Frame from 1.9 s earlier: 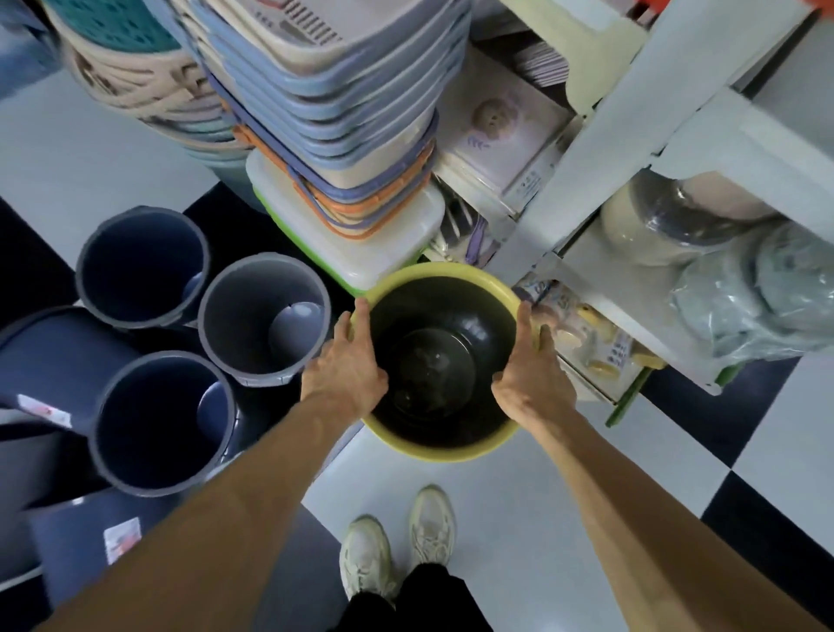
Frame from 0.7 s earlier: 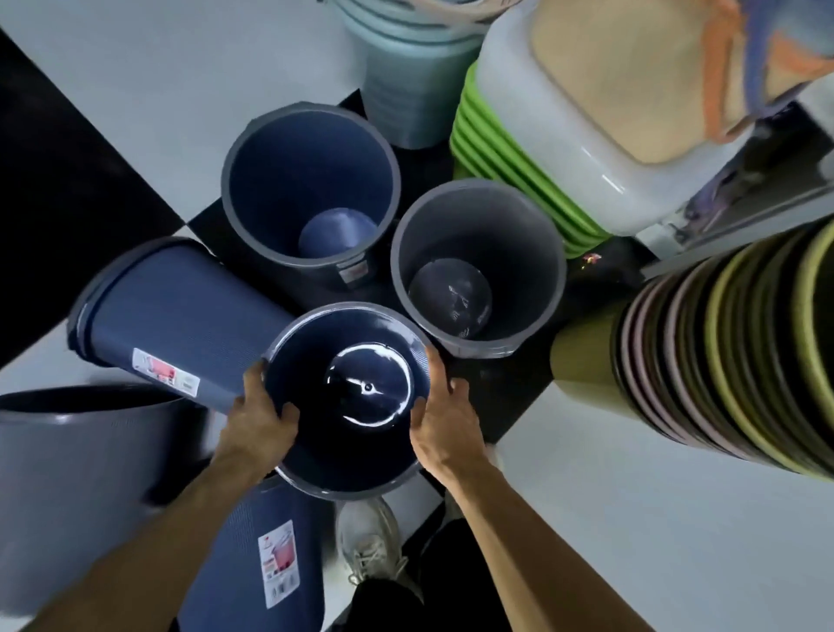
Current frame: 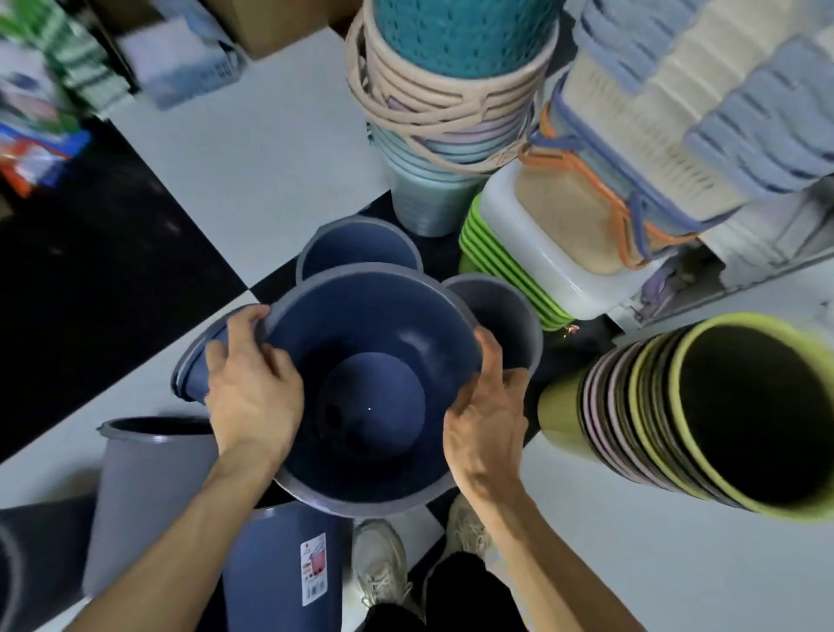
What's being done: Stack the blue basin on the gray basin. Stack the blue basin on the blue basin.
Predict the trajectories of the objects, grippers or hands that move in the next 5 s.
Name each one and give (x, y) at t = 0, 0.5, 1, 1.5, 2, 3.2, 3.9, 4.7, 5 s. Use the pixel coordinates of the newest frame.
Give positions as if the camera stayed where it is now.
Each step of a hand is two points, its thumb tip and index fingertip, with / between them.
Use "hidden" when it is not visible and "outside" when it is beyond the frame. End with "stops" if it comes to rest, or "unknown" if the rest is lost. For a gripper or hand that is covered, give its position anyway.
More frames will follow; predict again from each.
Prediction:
blue bin with gray rim: (371, 388) (512, 294) (490, 332) (473, 357) (473, 357) (473, 357) hidden hidden hidden
blue bin with gray rim: (284, 567) (284, 567) (284, 567) (284, 567) (284, 567) (307, 534) (519, 337) (471, 360) (473, 365)
left hand: (267, 351)/(263, 310) (403, 269)/(404, 213) (425, 331)/(421, 282) (430, 364)/(415, 317) (297, 492)/(280, 446) (198, 501)/(200, 500) (395, 305)/(380, 269) (439, 360)/(417, 322) (386, 310)/(368, 282)
right hand: (471, 380)/(481, 324) (593, 320)/(623, 257) (535, 349)/(560, 304) (500, 358)/(515, 320) (372, 469)/(385, 430) (399, 498)/(400, 439) (618, 347)/(674, 265) (511, 376)/(543, 335) (465, 295)/(474, 267)

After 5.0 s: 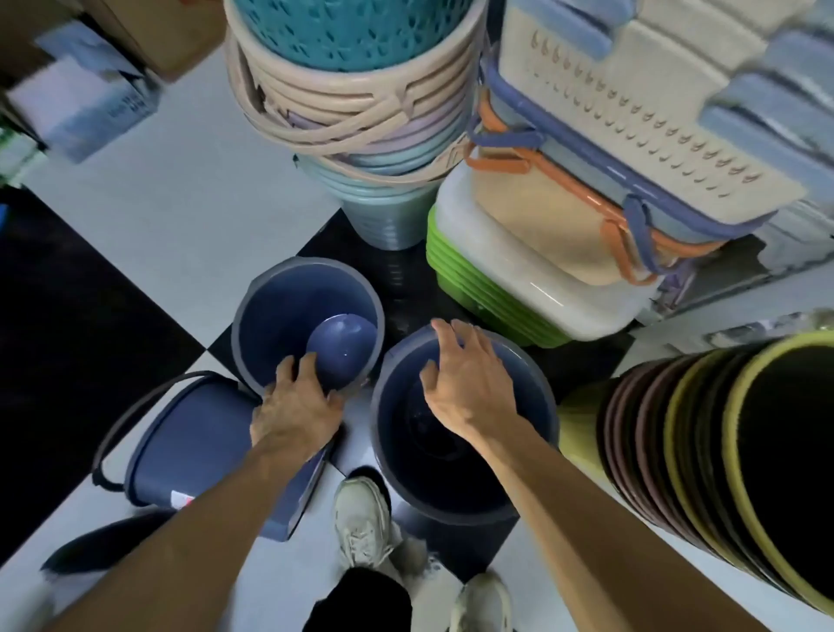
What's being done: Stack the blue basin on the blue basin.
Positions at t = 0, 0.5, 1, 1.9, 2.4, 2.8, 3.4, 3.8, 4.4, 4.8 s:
blue bin with gray rim: (308, 327) (308, 333) (254, 278) (472, 547) (465, 434) (462, 445) stops
blue bin with gray rim: (202, 450) (202, 450) (202, 450) (202, 450) (202, 450) (202, 450) (202, 450) (231, 467) (114, 399) outside
left hand: (335, 391)/(310, 354) (257, 355)/(234, 336) (159, 309)/(149, 288) (271, 559)/(225, 483) (404, 464)/(359, 390) (363, 485)/(338, 419) (212, 437)/(177, 386) (209, 438)/(163, 423) (172, 462)/(154, 447) (113, 529)/(116, 469)
right hand: (430, 361)/(438, 316) (357, 311)/(370, 275) (333, 242)/(330, 184) (667, 536)/(721, 433) (520, 474)/(563, 396) (436, 464)/(457, 404) (354, 449)/(381, 394) (354, 443)/(382, 393) (243, 362)/(288, 320) (181, 292)/(219, 111)

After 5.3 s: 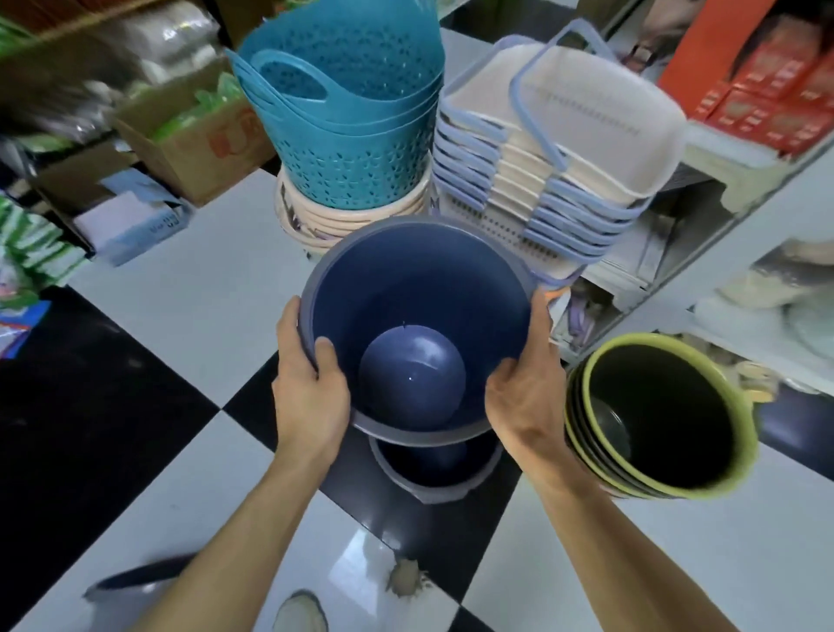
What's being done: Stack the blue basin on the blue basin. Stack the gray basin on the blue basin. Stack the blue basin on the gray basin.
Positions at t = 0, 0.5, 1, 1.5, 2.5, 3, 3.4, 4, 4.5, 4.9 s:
blue bin with gray rim: (417, 331) (452, 386) (435, 413) (443, 414) (443, 414) (443, 414) (443, 414) hidden hidden hidden
gray plastic bin: (137, 597) (137, 597) (137, 597) (137, 597) outside (152, 512) (187, 412) (446, 409) (437, 411) (434, 408)
left hand: (321, 333)/(295, 290) (372, 389)/(356, 352) (394, 429)/(359, 390) (258, 540)/(233, 495) (97, 576)/(92, 568) (65, 550)/(55, 537) (54, 459)/(24, 425) (342, 422)/(323, 384) (388, 421)/(355, 383) (387, 439)/(354, 386)
right hand: (507, 358)/(538, 283) (511, 414)/(545, 358) (460, 441)/(504, 402) (321, 496)/(334, 451) (189, 544)/(205, 535) (217, 462)/(225, 423) (299, 390)/(320, 320) (541, 409)/(574, 349) (487, 420)/(513, 386) (466, 440)/(489, 397)

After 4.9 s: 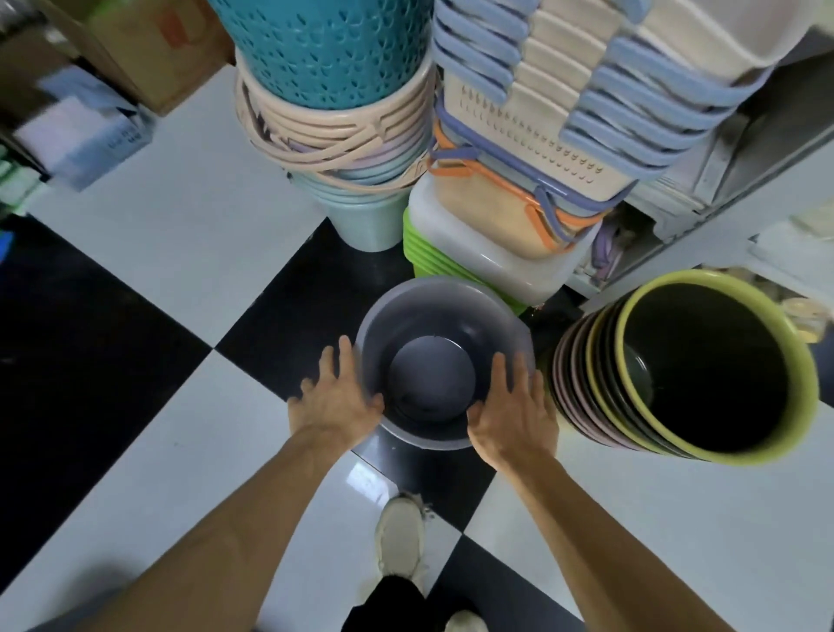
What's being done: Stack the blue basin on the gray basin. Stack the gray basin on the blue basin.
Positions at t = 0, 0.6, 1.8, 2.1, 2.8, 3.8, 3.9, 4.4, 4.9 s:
blue bin with gray rim: outside outside outside outside (416, 396) (441, 360) (441, 360) (441, 360) hidden
left hand: (385, 396)/(345, 336) outside/(166, 618) outside outside (190, 495)/(116, 417) (385, 383)/(351, 313) (370, 415)/(332, 340) (131, 619)/(62, 553) outside
right hand: (476, 400)/(504, 350) (335, 610)/(345, 531) outside outside (627, 420)/(687, 307) (467, 379)/(496, 319) (443, 397)/(466, 335) (210, 565)/(224, 480) outside

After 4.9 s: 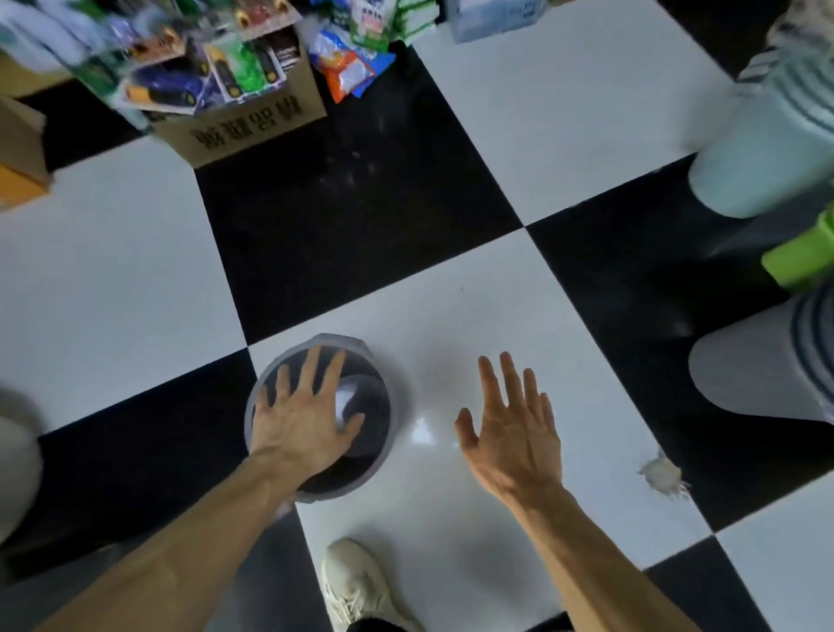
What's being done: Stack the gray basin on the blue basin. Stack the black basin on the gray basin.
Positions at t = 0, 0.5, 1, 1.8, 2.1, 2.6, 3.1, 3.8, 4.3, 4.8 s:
gray plastic bin: (323, 417) (333, 419) (414, 368) outside outside outside outside outside stops
left hand: (364, 411)/(338, 347) (286, 419)/(269, 373) (312, 328)/(311, 306) outside outside outside outside outside outside outside
right hand: (460, 410)/(488, 351) (368, 414)/(385, 365) (500, 354)/(522, 288) unknown

